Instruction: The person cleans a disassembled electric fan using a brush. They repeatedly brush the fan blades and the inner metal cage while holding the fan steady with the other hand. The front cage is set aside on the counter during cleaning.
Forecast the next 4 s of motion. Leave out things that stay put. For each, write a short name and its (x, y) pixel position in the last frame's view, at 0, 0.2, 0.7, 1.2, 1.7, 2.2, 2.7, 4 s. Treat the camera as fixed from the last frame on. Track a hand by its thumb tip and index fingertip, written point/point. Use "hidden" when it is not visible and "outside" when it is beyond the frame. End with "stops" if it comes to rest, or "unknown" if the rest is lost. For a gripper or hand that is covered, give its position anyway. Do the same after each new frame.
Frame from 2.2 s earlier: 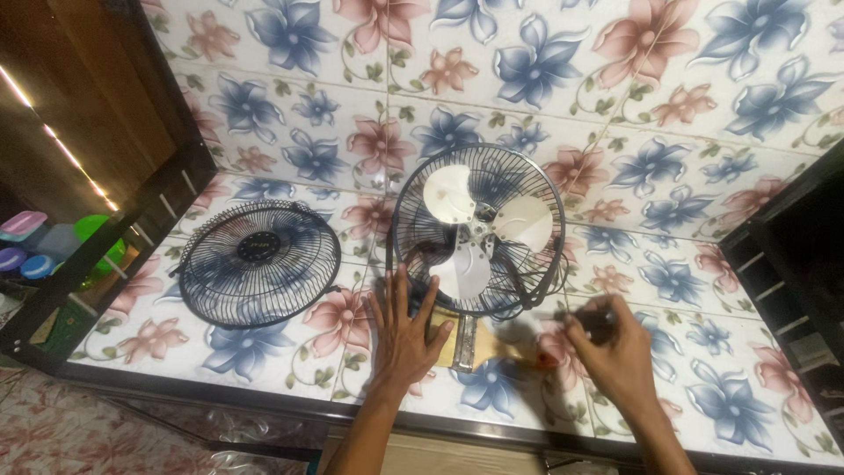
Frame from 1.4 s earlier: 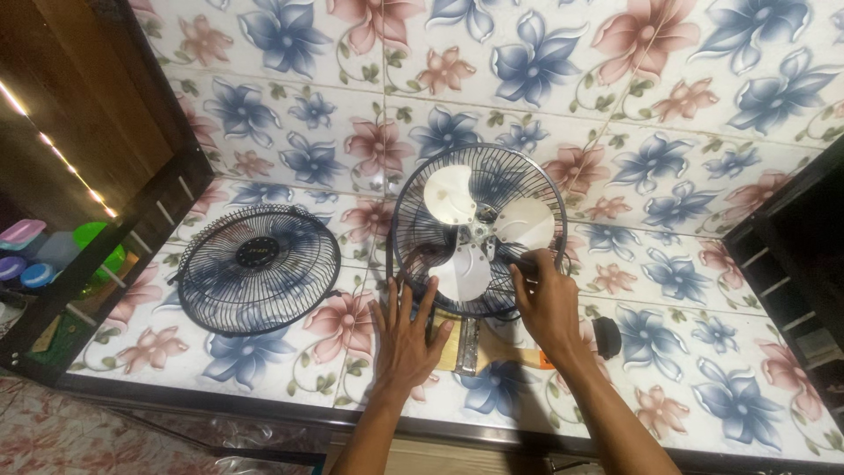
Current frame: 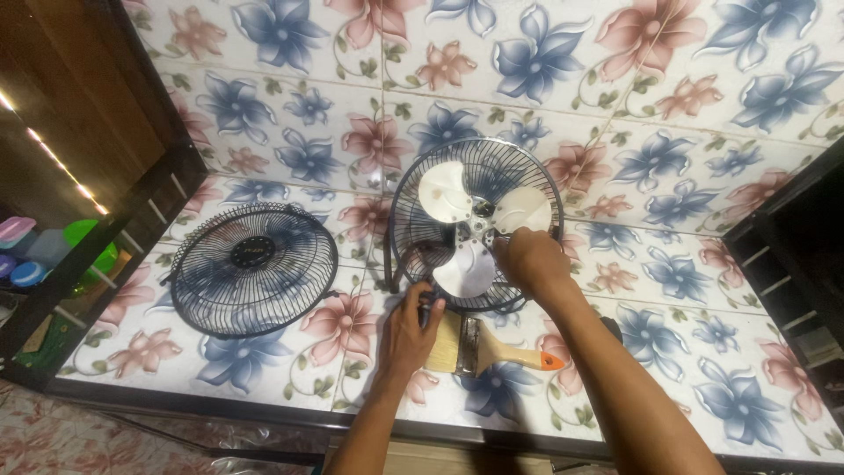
black-handled screwdriver: (498, 237) (500, 237) (498, 236) (497, 235) (507, 238) (508, 239) (512, 244) (512, 251)
left hand: (440, 302)/(427, 290) (440, 294)/(428, 288) (435, 290)/(426, 288) (436, 291)/(426, 288) (436, 290)/(427, 288) (437, 289)/(428, 286) (437, 288)/(427, 284) (437, 288)/(427, 262)
right hand: (498, 241)/(515, 255) (499, 239)/(517, 251) (494, 244)/(514, 252) (500, 248)/(511, 250) (508, 237)/(532, 228) (514, 241)/(524, 243) (516, 253)/(521, 246) (513, 264)/(512, 250)

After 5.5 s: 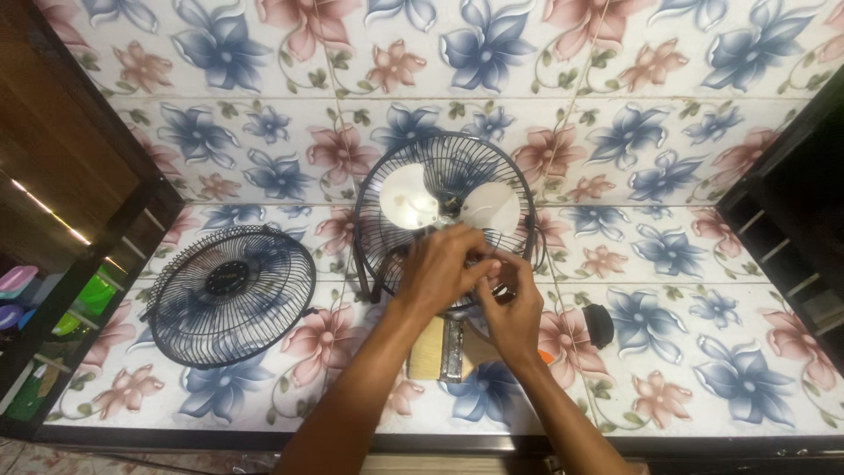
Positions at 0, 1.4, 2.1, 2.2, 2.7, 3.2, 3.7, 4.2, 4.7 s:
black-handled screwdriver: (488, 260) (475, 261) (479, 259) (480, 255) (476, 253) (476, 264) (496, 279) (516, 307) (518, 322)
left hand: (497, 266)/(484, 251) (463, 271)/(495, 269) (474, 254)/(501, 258) (474, 263)/(503, 257) (470, 257)/(499, 258) (475, 269)/(499, 264) (486, 282)/(514, 291) (460, 263)/(468, 208) (457, 273)/(460, 230)
right hand: (481, 277)/(497, 253) (479, 287)/(482, 266) (480, 274)/(494, 257) (477, 266)/(495, 261) (473, 269)/(486, 250) (486, 284)/(486, 265) (497, 293)/(505, 275) (536, 317)/(537, 310) (548, 325)/(543, 319)

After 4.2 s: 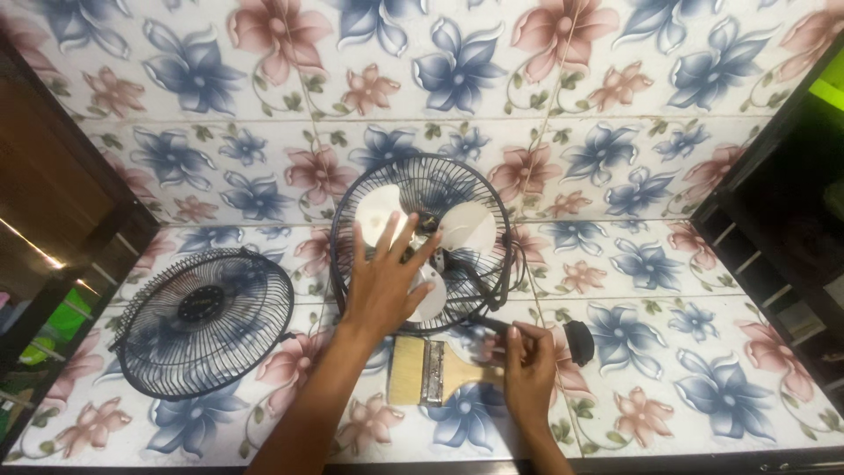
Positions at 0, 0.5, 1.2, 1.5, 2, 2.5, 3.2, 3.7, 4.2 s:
black-handled screwdriver: (493, 325) (496, 340) (489, 340) (488, 339) (487, 341) (488, 339) (488, 339) (488, 339) (495, 344)
left hand: (435, 283)/(440, 229) (432, 292)/(433, 250) (440, 310)/(437, 275) (433, 312)/(384, 269) (440, 269)/(398, 252) (440, 263)/(396, 250) (444, 270)/(390, 242) (423, 303)/(383, 264) (392, 333)/(367, 300)
right hand: (513, 334)/(514, 327) (525, 342)/(521, 335) (515, 338)/(513, 335) (514, 337)/(512, 335) (511, 338)/(511, 332) (510, 336)/(510, 331) (512, 335)/(511, 331) (513, 335)/(513, 331) (512, 345)/(524, 346)

